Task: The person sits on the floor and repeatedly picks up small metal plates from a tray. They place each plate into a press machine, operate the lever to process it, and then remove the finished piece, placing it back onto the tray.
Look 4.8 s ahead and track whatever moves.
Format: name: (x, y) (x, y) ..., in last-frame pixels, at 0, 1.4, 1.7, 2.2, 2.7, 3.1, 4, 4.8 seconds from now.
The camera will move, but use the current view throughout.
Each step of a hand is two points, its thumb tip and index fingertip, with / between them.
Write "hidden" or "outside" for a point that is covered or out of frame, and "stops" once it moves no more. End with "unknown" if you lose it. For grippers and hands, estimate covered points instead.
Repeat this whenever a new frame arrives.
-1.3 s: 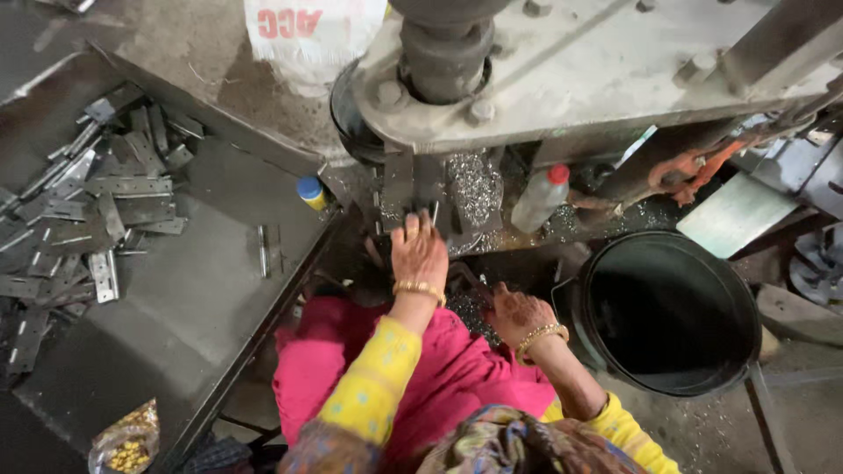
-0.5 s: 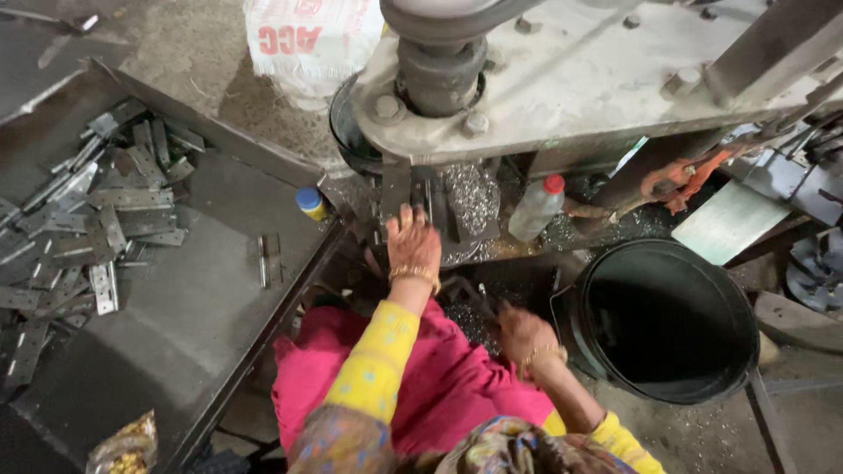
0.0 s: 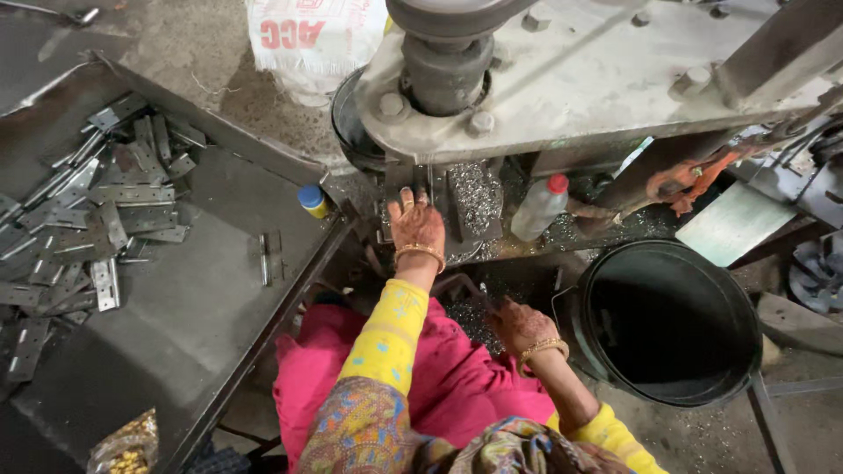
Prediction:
small metal hinge plate: (270, 258) (276, 242) (283, 250) (434, 243) (425, 217) (422, 207) stops
bent metal lever handle: (477, 295) (485, 307) (492, 305) (479, 299) (481, 303) (480, 301) (481, 308) (482, 301)
left hand: (431, 220)/(427, 217) (279, 253)/(263, 238) (296, 254)/(287, 238) (438, 260)/(432, 243) (427, 234)/(424, 218) (426, 235)/(424, 220) (427, 228)/(424, 206) (434, 232)/(429, 209)

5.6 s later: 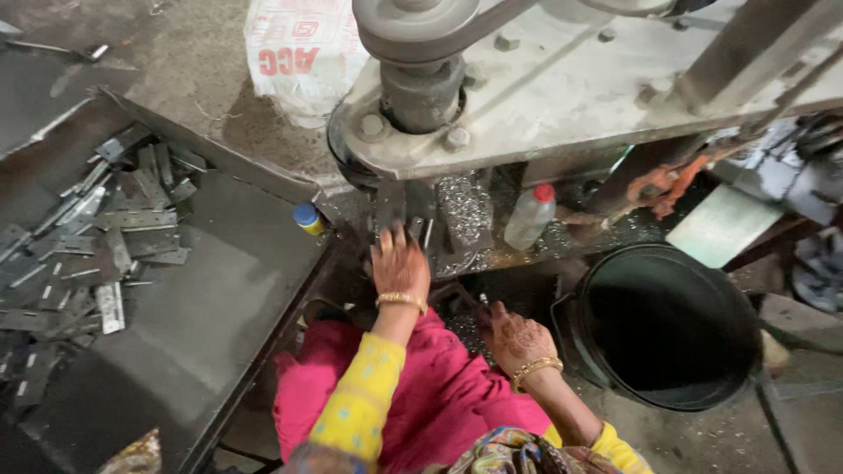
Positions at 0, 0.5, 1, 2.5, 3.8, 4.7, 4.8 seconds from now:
small metal hinge plate: (419, 233) (414, 222) (422, 220) (413, 215) (411, 203) stops
bent metal lever handle: (470, 300) (473, 316) (479, 307) (473, 310) (469, 302) (478, 315) (476, 321)
left hand: (428, 251)/(416, 237) (433, 246)/(424, 240) (433, 252)/(424, 240) (428, 249)/(422, 240) (418, 227)/(414, 213) (421, 223)/(417, 207) (422, 224)/(419, 207)
right hand: (483, 330)/(499, 306) (486, 341)/(500, 333) (491, 334)/(505, 327) (490, 340)/(500, 334) (485, 335)/(499, 331) (489, 347)/(499, 335) (488, 347)/(500, 339)

